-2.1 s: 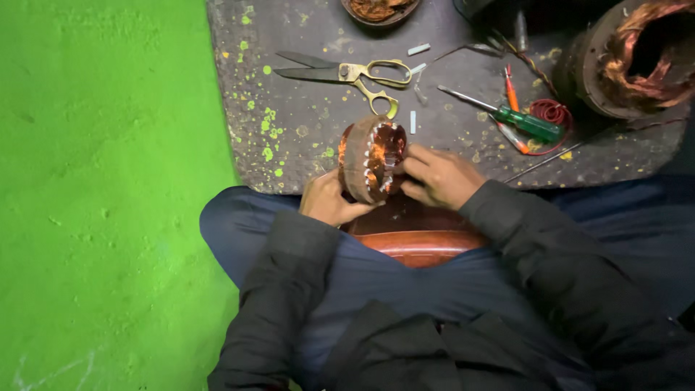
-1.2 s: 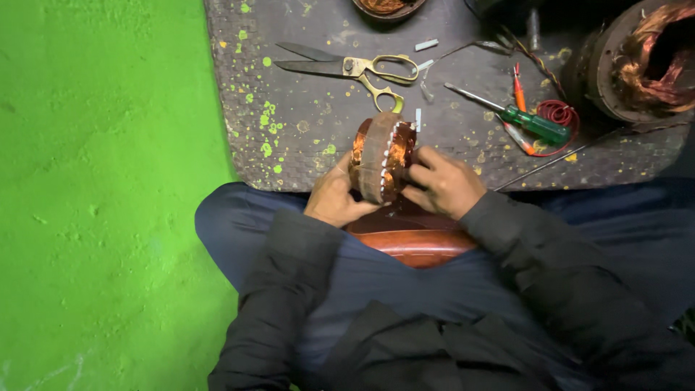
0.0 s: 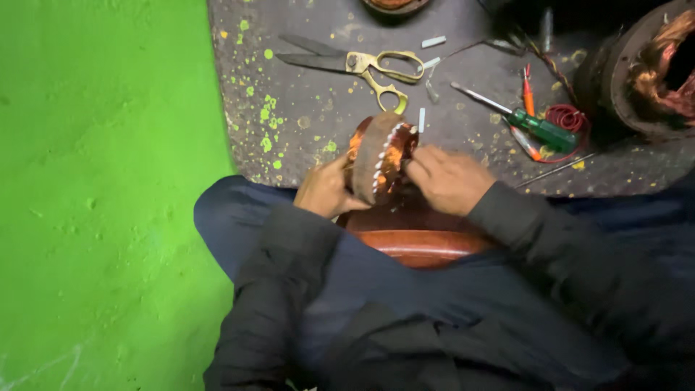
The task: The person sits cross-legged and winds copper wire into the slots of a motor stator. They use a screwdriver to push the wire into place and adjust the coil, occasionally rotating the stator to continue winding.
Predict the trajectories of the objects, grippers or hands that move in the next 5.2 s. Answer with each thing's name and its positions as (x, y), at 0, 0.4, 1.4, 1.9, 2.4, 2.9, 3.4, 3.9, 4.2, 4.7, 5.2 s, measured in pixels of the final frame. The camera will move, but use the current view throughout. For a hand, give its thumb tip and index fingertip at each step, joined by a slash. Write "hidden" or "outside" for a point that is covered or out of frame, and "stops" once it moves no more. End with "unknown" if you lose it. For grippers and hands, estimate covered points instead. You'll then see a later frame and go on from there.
small copper-wound motor stator: (381, 159) (381, 157) (382, 157) (377, 157) (385, 152) (384, 150) (376, 159) (387, 162) (401, 168) (415, 160) (420, 159)
left hand: (373, 203)/(365, 165) (374, 203)/(364, 174) (374, 203)/(360, 168) (376, 204)/(361, 179) (380, 204)/(361, 175) (352, 163)/(354, 143) (346, 132)/(365, 134) (366, 158)/(369, 144) (370, 156)/(373, 149) (378, 159)/(374, 143) (387, 164)/(377, 149)
right hand: (417, 181)/(415, 172) (417, 175)/(414, 164) (405, 167)/(400, 158) (401, 170)/(403, 157) (401, 169)/(398, 146) (406, 169)/(404, 151) (410, 171)/(415, 161) (406, 174)/(401, 153) (415, 176)/(406, 155) (430, 161)/(430, 151) (437, 154)/(435, 146)

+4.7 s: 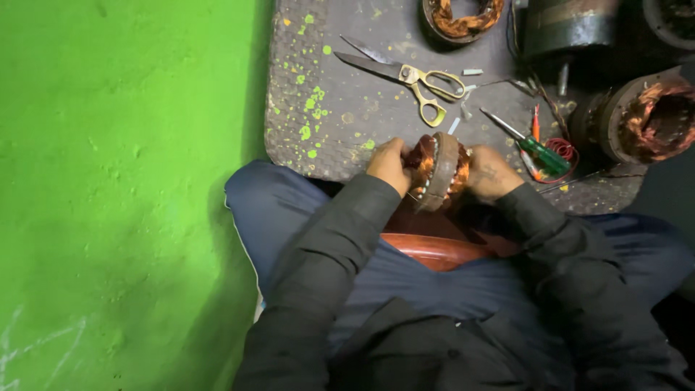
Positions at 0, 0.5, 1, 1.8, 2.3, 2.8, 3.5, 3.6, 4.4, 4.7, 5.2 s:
small copper-wound motor stator: (439, 172) (443, 172) (439, 156) (421, 157) (422, 163) (428, 155) (432, 158) (432, 157) (440, 152) (438, 157) (438, 160)
left hand: (407, 166)/(406, 152) (415, 172)/(408, 158) (404, 196)/(406, 165) (417, 201)/(404, 168) (419, 211)/(398, 167) (427, 199)/(405, 151) (424, 203)/(396, 155) (425, 202)/(394, 154) (430, 195)/(422, 144) (435, 206)/(429, 149) (428, 210)/(418, 151)
right hand: (451, 175)/(449, 166) (456, 170)/(453, 163) (446, 176)/(443, 160) (443, 176)/(444, 177) (445, 178)/(444, 178) (448, 201)/(446, 170) (446, 198)/(452, 180) (448, 197)/(450, 177) (466, 172)/(473, 143) (446, 182)/(456, 171) (461, 185)/(459, 171)

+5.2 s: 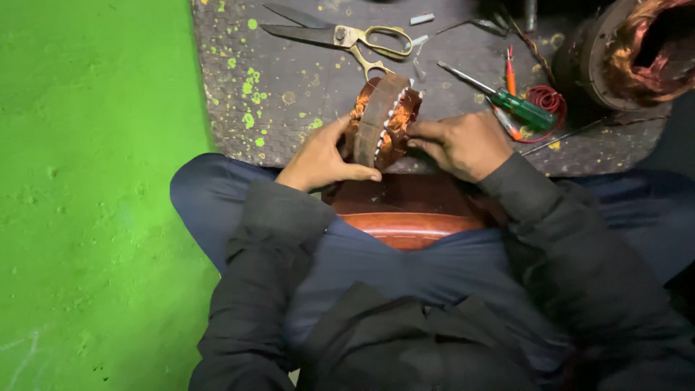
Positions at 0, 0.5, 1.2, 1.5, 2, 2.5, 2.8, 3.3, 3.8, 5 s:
small copper-wound motor stator: (383, 122) (388, 132) (377, 127) (373, 124) (368, 129) (370, 132) (370, 128) (374, 134) stops
left hand: (376, 178)/(364, 115) (378, 181)/(369, 138) (376, 179)/(364, 126) (375, 177)/(366, 135) (377, 185)/(367, 137) (378, 188)/(373, 141) (374, 184)/(358, 127) (377, 187)/(366, 131) (375, 188)/(362, 116) (373, 189)/(348, 124)
right hand: (413, 147)/(409, 131) (401, 168)/(410, 165) (398, 146)/(407, 136) (399, 145)/(405, 135) (398, 150)/(401, 139) (400, 151)/(398, 134) (404, 147)/(404, 138) (419, 153)/(403, 142) (415, 165)/(405, 147) (410, 163)/(403, 139)

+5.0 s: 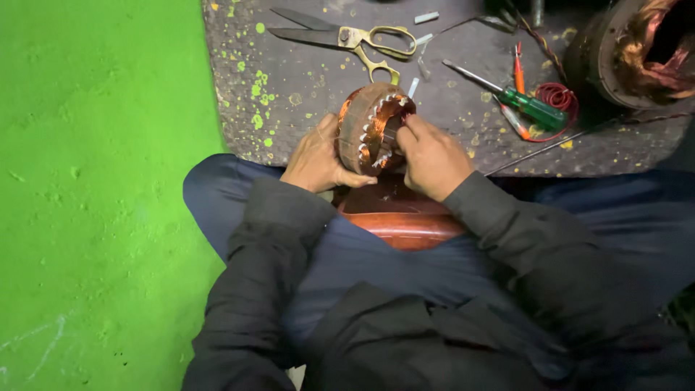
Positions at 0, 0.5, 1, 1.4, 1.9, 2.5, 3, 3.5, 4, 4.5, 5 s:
small copper-wound motor stator: (376, 129) (374, 129) (385, 130) (376, 130) (371, 128) (380, 126) (365, 145) (379, 148) (381, 152) (386, 174) (385, 171)
left hand: (373, 185)/(350, 120) (377, 185)/(360, 129) (339, 146)/(341, 114) (372, 128)/(369, 110) (364, 122)/(365, 116) (397, 111)/(404, 95) (384, 136)/(386, 113) (407, 145)/(413, 124) (404, 150)/(418, 134) (400, 170)/(423, 165) (403, 148)/(422, 147)
right hand: (411, 159)/(404, 134) (412, 153)/(408, 137) (420, 154)/(414, 131) (417, 154)/(410, 135) (416, 148)/(410, 135) (404, 125)/(413, 115) (388, 128)/(393, 109) (402, 129)/(404, 111) (416, 139)/(413, 123) (427, 158)/(423, 142) (427, 160)/(424, 148)

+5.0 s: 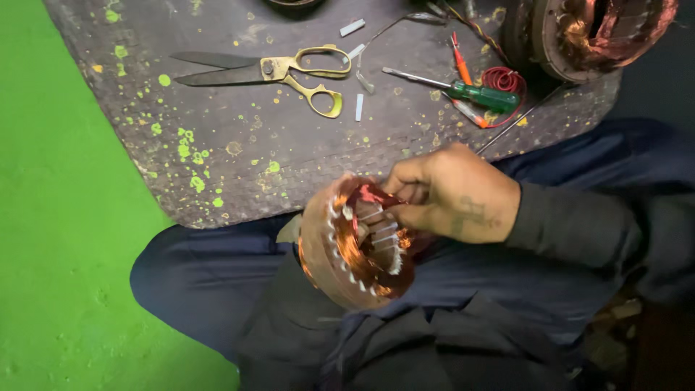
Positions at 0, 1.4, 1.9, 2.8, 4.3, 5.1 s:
small copper-wound motor stator: (356, 241) (335, 208) (342, 204) (309, 222) (338, 196) (358, 163)
left hand: (370, 215)/(387, 198) (362, 199)/(350, 159) (360, 197)/(348, 159) (336, 210)/(352, 176) (357, 183)/(350, 149) (269, 204)/(235, 165)
right hand: (399, 217)/(391, 203) (344, 179)/(346, 153) (347, 170)/(347, 154) (410, 215)/(397, 207) (411, 317)/(415, 281) (358, 225)/(357, 190)

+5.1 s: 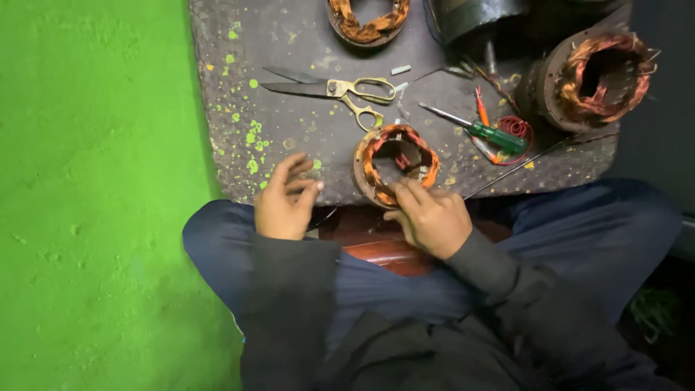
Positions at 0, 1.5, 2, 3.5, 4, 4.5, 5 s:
small copper-wound motor stator: (396, 166) (383, 155) stops
small white insulation strip: (396, 123) (396, 123) (396, 123) (396, 123) (418, 139) (445, 160) (450, 188)
left hand: (320, 189)/(303, 155) (255, 375)/(228, 324) (303, 390)/(286, 337) (339, 126)/(333, 106) (345, 132)/(341, 115) (431, 179)/(422, 146) (438, 204)/(438, 184)
right hand: (389, 214)/(394, 184) (367, 99)/(351, 77) (368, 86)/(357, 61) (414, 87)/(420, 78) (417, 122)/(415, 109) (465, 167)/(469, 157) (454, 202)/(462, 179)

